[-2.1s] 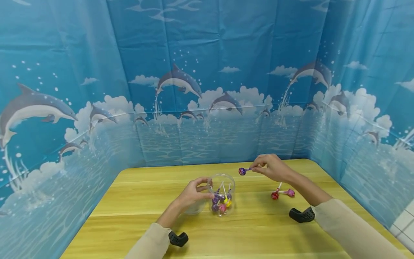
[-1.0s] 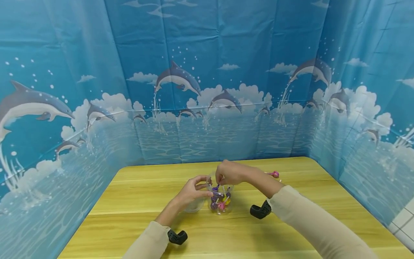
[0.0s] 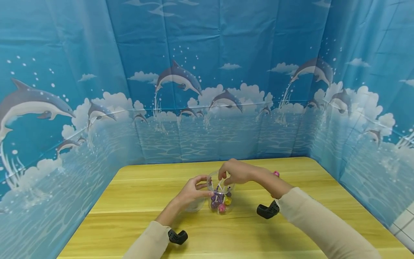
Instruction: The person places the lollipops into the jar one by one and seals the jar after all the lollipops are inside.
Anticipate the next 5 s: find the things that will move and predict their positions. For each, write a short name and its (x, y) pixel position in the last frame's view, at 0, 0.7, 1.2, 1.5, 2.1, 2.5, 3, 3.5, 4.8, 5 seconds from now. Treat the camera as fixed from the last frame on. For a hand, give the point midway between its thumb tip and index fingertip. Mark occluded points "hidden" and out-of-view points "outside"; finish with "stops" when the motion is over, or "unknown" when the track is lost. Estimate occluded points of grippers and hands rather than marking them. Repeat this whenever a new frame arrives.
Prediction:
red lollipop: (275, 193) (275, 193) (275, 193) (275, 193) (275, 193) (275, 193) (275, 193) (274, 193) (257, 174) (253, 171)
right hand: (227, 183) (243, 177) (254, 175) (261, 175) (274, 176) (280, 178) (285, 180) (287, 184) (274, 168) (270, 164)

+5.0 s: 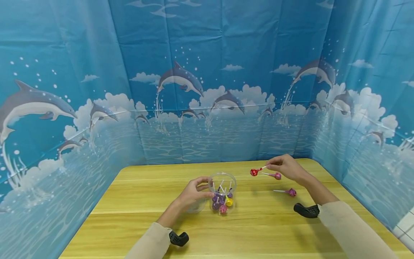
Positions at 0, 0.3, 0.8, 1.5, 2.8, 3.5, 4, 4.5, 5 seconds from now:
red lollipop: (255, 172) (249, 169) (235, 171) (223, 183) (220, 195) stops
right hand: (272, 166) (266, 163) (253, 163) (235, 174) (227, 181) (235, 177) (247, 174) (264, 177) (277, 184)

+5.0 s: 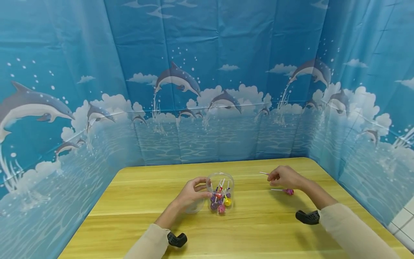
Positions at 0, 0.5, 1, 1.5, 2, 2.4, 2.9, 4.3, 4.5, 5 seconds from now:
pink lollipop: (289, 191) (282, 188) (276, 185) (271, 183) (262, 177) (258, 173) (251, 170) (219, 179) (216, 183) (213, 195)
right hand: (274, 183) (277, 190) (278, 187) (278, 175) (273, 168) (270, 164) (264, 161) (230, 169) (226, 173) (219, 185)

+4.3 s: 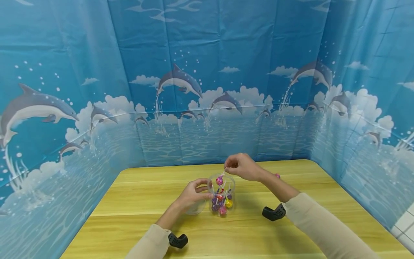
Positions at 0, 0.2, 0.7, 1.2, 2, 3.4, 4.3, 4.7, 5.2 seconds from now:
pink lollipop: (220, 181) (217, 184) (214, 197) stops
right hand: (231, 170) (227, 174) (220, 186) (219, 186) (232, 172) (263, 163) (270, 177) (272, 176) (274, 166)

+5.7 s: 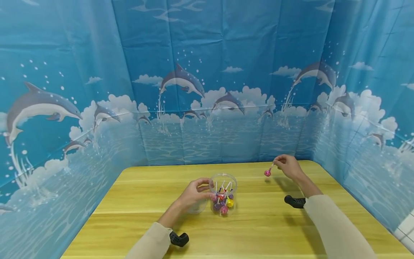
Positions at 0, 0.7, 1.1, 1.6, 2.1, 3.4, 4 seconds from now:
pink lollipop: (268, 173) (257, 167) (249, 163) (237, 163) (228, 175) (227, 200) (229, 205)
right hand: (280, 161) (272, 156) (264, 152) (253, 152) (240, 162) (232, 186) (233, 176)

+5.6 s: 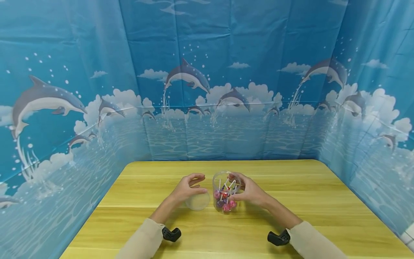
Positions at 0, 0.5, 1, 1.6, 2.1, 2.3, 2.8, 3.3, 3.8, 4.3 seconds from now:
clear plastic jar lid: (198, 200) (198, 200) (197, 198) (197, 197) (198, 187) (198, 184) (199, 181) (203, 175) (209, 172) (217, 170)
left hand: (212, 182) (199, 187) (200, 196) (201, 196) (202, 185) (202, 183) (203, 178) (208, 171) (215, 166) (224, 166)

